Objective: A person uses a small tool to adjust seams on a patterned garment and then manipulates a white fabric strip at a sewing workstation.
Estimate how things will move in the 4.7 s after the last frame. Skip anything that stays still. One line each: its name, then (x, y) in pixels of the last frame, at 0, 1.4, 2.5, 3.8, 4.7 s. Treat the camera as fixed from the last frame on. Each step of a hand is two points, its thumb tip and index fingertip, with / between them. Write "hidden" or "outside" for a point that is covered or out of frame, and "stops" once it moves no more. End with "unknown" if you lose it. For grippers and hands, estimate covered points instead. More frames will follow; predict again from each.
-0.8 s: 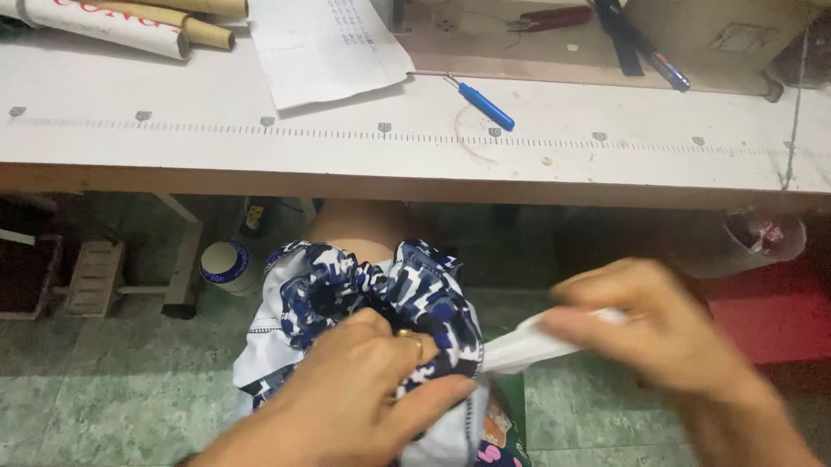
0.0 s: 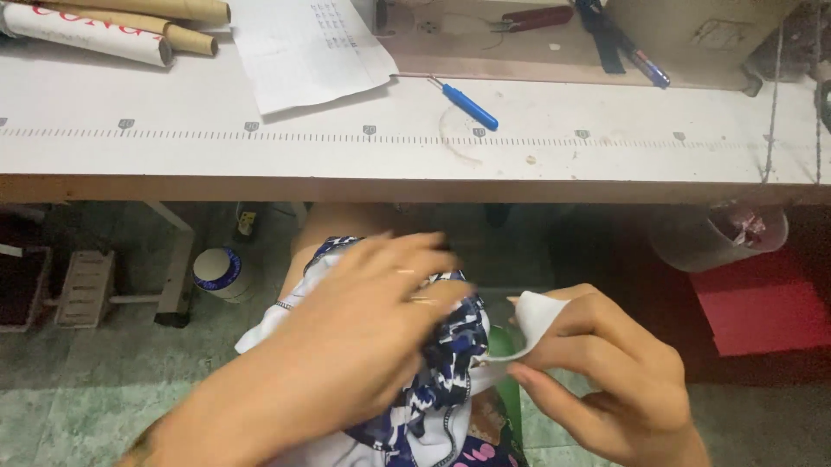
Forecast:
blue and white patterned garment: (390, 370) (371, 381) (348, 370) (346, 361) (346, 363)
white elastic fabric strip: (526, 331) (546, 325) (484, 294) (463, 323) (512, 315)
left hand: (406, 341)/(466, 291) (308, 319)/(321, 302) (467, 350)/(410, 367) (462, 357)/(430, 378) (449, 351)/(406, 390)
right hand: (509, 372)/(526, 358) (644, 315)/(692, 303) (537, 312)/(521, 250) (489, 333)/(453, 361) (540, 280)/(527, 285)

